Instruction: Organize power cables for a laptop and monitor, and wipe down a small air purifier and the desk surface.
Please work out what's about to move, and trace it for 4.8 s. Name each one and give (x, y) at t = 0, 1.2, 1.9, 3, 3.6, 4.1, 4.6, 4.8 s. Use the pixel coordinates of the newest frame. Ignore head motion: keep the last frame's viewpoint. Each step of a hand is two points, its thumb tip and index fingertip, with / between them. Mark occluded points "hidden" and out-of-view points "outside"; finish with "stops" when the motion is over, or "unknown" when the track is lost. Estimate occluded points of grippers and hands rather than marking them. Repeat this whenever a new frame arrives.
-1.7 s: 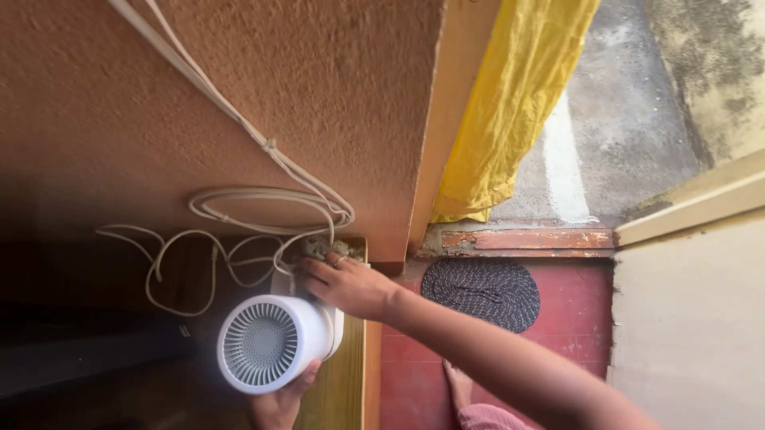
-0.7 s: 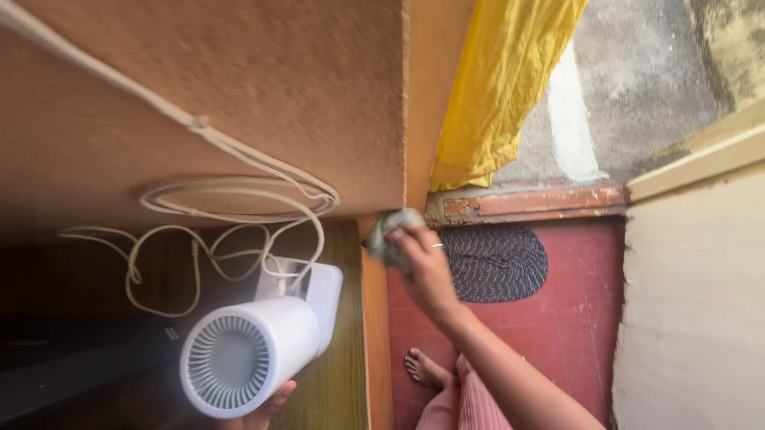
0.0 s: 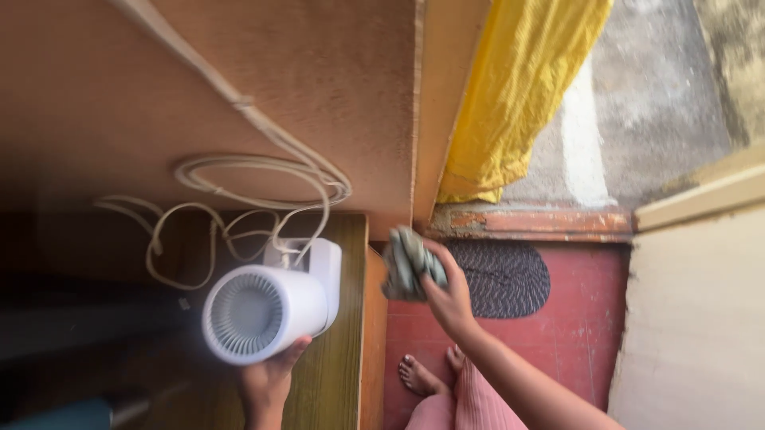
grey-green patterned cloth: (410, 264) (258, 320) (258, 314) (215, 251) (187, 332) (215, 389) (282, 357) (221, 411)
left hand: (303, 343)/(279, 317) outside outside outside/(214, 429) outside/(210, 428) unknown
right hand: (427, 279)/(420, 246) (283, 367)/(252, 346) (269, 359)/(270, 348) (217, 296)/(197, 266) (216, 368)/(180, 337) outside/(222, 413) (298, 399)/(287, 388) outside

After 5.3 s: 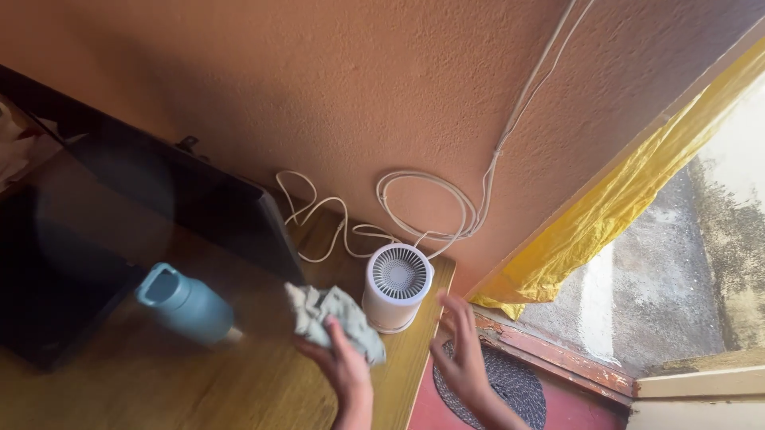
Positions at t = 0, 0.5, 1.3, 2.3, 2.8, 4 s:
grey-green patterned cloth: (332, 320) (359, 356) (317, 283) (382, 265) (348, 298) (335, 303)
left hand: (330, 318)/(303, 320) (357, 345)/(348, 343) (304, 314)/(304, 304) (381, 287)/(389, 275) (361, 277)/(369, 264) (353, 275)/(363, 262)
right hand: (428, 348)/(433, 303) (411, 319)/(426, 259) (418, 342)/(420, 333) (394, 340)/(424, 286) (391, 332)/(434, 282) (381, 326)/(423, 273)

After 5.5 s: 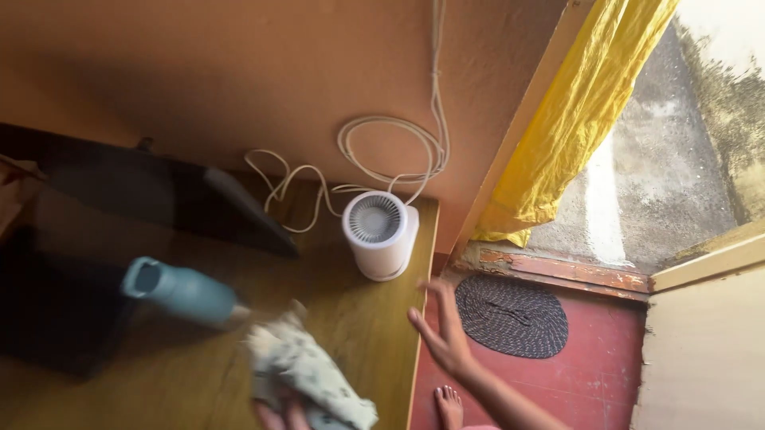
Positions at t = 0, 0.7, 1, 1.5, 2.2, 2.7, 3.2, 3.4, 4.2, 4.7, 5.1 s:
grey-green patterned cloth: (305, 370) (427, 268) (323, 237) (343, 271) (427, 261) (455, 275) (458, 231) (467, 216) (436, 232) (453, 276) (353, 306)
left hand: (303, 415)/(275, 396) (286, 393)/(287, 374) (305, 408)/(287, 376) (306, 408)/(290, 379) (354, 262)/(348, 230) (362, 262)/(346, 223) (367, 268)/(338, 228) (369, 273)/(346, 233) (381, 267)/(354, 218) (376, 265)/(349, 226) (384, 259)/(337, 219)
right hand: (407, 315)/(419, 284) (425, 300)/(430, 269) (361, 264)/(337, 241) (374, 316)/(352, 301) (414, 274)/(447, 262) (456, 300)/(468, 276) (458, 247)/(454, 220) (444, 244)/(440, 221) (408, 264)/(419, 228) (444, 305)/(456, 272) (337, 342)/(333, 301)

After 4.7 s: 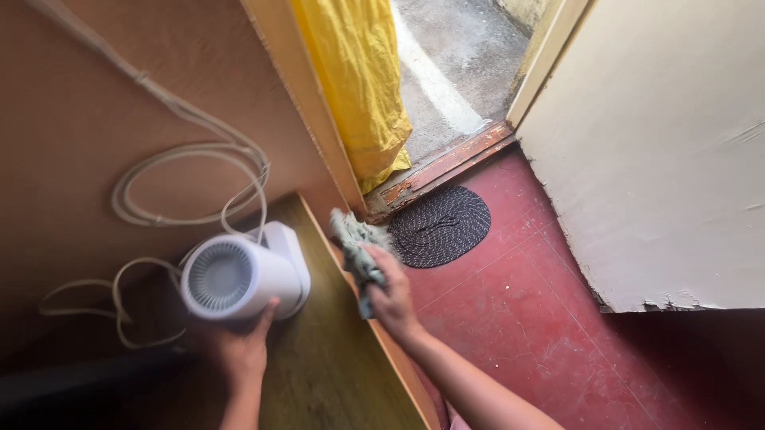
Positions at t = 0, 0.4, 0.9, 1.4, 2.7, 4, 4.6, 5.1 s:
grey-green patterned cloth: (359, 253) (292, 357) (322, 324) (304, 241) (201, 292) (210, 192) (355, 246) (302, 260)
left hand: (278, 305)/(218, 291) (284, 290)/(203, 292) (293, 282)/(202, 284) (292, 288)/(209, 281) outside (271, 285)/(169, 264) (278, 290)/(188, 267) (273, 307)/(211, 271)
right hand: (371, 285)/(358, 249) (303, 402)/(267, 371) (350, 334)/(327, 315) (307, 260)/(297, 233) (217, 354)/(193, 340) (219, 238)/(196, 218) (361, 227)/(347, 216) (296, 284)/(307, 257)

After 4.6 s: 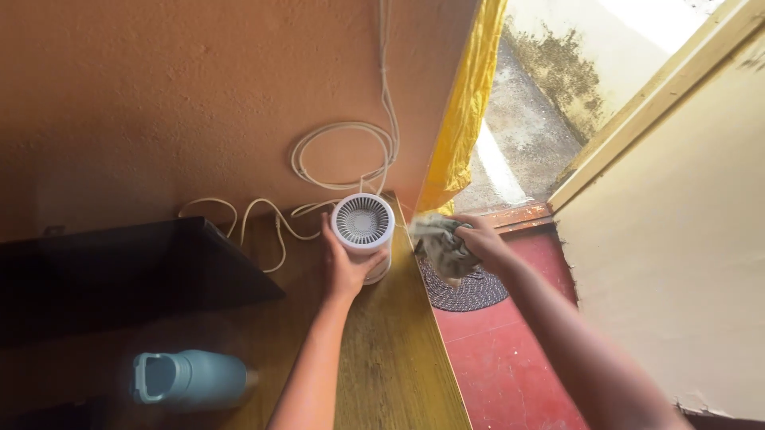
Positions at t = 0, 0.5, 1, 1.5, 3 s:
grey-green patterned cloth: (442, 246) (408, 240) (436, 331) outside (335, 351)
left hand: (387, 257)/(326, 217) (369, 273)/(335, 227) (356, 294)/(334, 266) (298, 376)/(348, 364) (322, 397)/(320, 351)
right hand: (455, 231)/(443, 220) (400, 257)/(409, 240) (472, 326)/(459, 312) outside (354, 387)/(348, 361)

